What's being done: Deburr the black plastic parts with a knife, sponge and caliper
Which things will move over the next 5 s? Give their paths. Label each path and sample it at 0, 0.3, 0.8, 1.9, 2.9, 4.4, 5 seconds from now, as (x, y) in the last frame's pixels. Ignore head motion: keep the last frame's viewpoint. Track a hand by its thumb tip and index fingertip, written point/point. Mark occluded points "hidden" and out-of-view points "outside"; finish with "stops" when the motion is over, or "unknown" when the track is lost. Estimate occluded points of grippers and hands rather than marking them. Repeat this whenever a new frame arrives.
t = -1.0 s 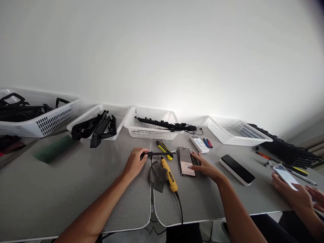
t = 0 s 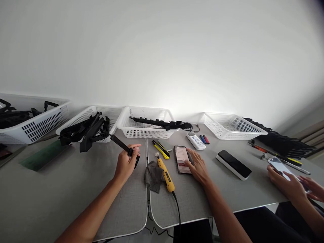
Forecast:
black caliper: (125, 146) (125, 148) (125, 146) (138, 145) (132, 147) (137, 142) (138, 142)
slim black smartphone: (183, 160) (183, 160) (183, 160) (183, 160) (183, 160) (180, 158) (204, 166)
left hand: (138, 147)/(141, 146) (134, 147)/(142, 144) (131, 147)/(139, 143) (146, 155)/(145, 149) (127, 149)/(142, 146) (142, 152)/(145, 152) (143, 151)/(145, 153)
right hand: (185, 159)/(185, 149) (185, 159)/(184, 149) (191, 156)/(189, 146) (191, 155)/(192, 148) (193, 155)/(191, 151) (176, 161)/(184, 151) (201, 170)/(210, 161)

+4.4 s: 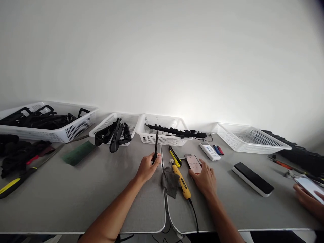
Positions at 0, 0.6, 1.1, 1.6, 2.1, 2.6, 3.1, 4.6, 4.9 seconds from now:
black caliper: (156, 146) (156, 146) (154, 147) (160, 152) (163, 164) (164, 146) (169, 144) (177, 146) (176, 150)
slim black smartphone: (194, 165) (221, 176) (223, 178) (225, 181) stops
long black plastic part: (116, 136) (116, 136) (116, 136) (116, 136) (116, 136) (116, 136) (116, 136) (159, 133) (162, 141)
left hand: (161, 156)/(162, 156) (162, 155)/(162, 157) (159, 155)/(160, 154) (161, 164)/(162, 160) (154, 163)/(156, 153) (143, 149)/(142, 149) (125, 141)/(126, 143) (156, 158)/(158, 157) (163, 166)/(165, 158)
right hand: (191, 168)/(199, 159) (217, 180)/(226, 171) unknown

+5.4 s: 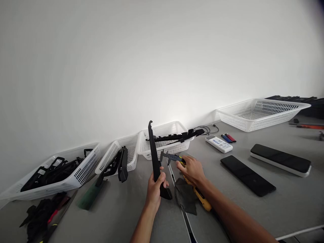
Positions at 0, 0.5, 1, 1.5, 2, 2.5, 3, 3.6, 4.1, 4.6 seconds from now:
black caliper: (174, 157) (172, 155) (165, 163) (168, 166) (168, 166) (168, 167) (167, 168) (167, 167) (171, 158) (170, 161)
long black plastic part: (155, 161) (158, 164) (158, 166) (158, 166) (158, 167) (157, 168) (157, 168) (157, 168) (159, 172) (162, 182)
left hand: (165, 172)/(163, 170) (160, 171)/(167, 164) (150, 168)/(164, 174) (149, 167)/(166, 166) (152, 167)/(166, 164) (150, 168)/(168, 177) (149, 168)/(165, 181) (150, 168)/(165, 183) (153, 166)/(161, 165) (163, 172)/(165, 169)
right hand: (177, 161)/(183, 166) (178, 161)/(173, 154) (172, 168)/(166, 158) (170, 170)/(171, 164) (170, 172)/(169, 160) (171, 172)/(169, 160) (171, 172)/(169, 161) (171, 172)/(169, 161) (174, 163)/(172, 155) (174, 164)/(171, 155)

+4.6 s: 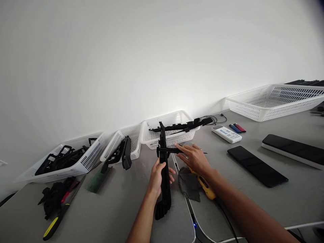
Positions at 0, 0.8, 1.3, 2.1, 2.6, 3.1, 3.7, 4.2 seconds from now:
black caliper: (173, 151) (173, 151) (174, 151) (177, 146) (179, 147) (177, 146) (179, 146) (180, 146)
long black plastic part: (165, 170) (164, 170) (164, 170) (162, 172) (166, 185) (165, 189) stops
left hand: (167, 161)/(168, 158) (167, 162)/(168, 163) (166, 162)/(168, 164) (158, 157)/(163, 155) (166, 158)/(166, 156) (168, 161)/(168, 164) stops
right hand: (178, 153)/(174, 145) (178, 154)/(174, 145) (178, 154)/(175, 146) (181, 151)/(178, 142) (181, 150)/(178, 142) (183, 148)/(179, 141) (183, 149)/(180, 142) (184, 148)/(183, 144)

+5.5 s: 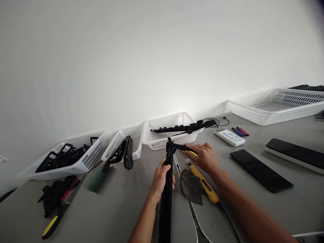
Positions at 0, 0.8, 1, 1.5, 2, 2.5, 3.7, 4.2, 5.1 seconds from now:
black caliper: (182, 147) (183, 147) (185, 145) (183, 147) (183, 146) (183, 146) (184, 147) (183, 147) (176, 163)
left hand: (170, 164)/(171, 158) (172, 164)/(173, 159) (173, 165)/(174, 159) (172, 164)/(172, 158) (172, 164)/(173, 159) (172, 165)/(173, 160) (173, 165)/(174, 159) (173, 165)/(173, 160) (157, 157)/(160, 159)
right hand: (186, 150)/(185, 147) (187, 148)/(186, 146) (189, 147)/(188, 145) (187, 149)/(186, 146) (187, 148)/(188, 146) (186, 149)/(187, 147) (187, 149)/(188, 147) (187, 149)/(187, 147) (179, 166)/(179, 166)

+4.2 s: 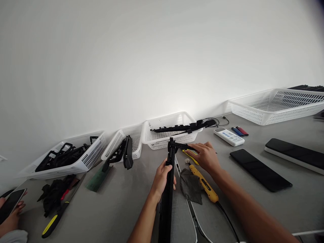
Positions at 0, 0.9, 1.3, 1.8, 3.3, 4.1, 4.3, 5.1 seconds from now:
black caliper: (183, 146) (176, 163) (179, 155) (183, 149) (181, 147) stops
long black plastic part: (168, 190) (164, 187) (167, 174) (170, 162) stops
left hand: (173, 165)/(173, 159) (157, 157)/(160, 158) (165, 159)/(169, 162) (170, 159)/(173, 167) (167, 161)/(173, 160) stops
right hand: (186, 148)/(186, 146) (179, 165)/(178, 165) (180, 157)/(181, 155) (184, 152)/(185, 152) (185, 149)/(183, 145) stops

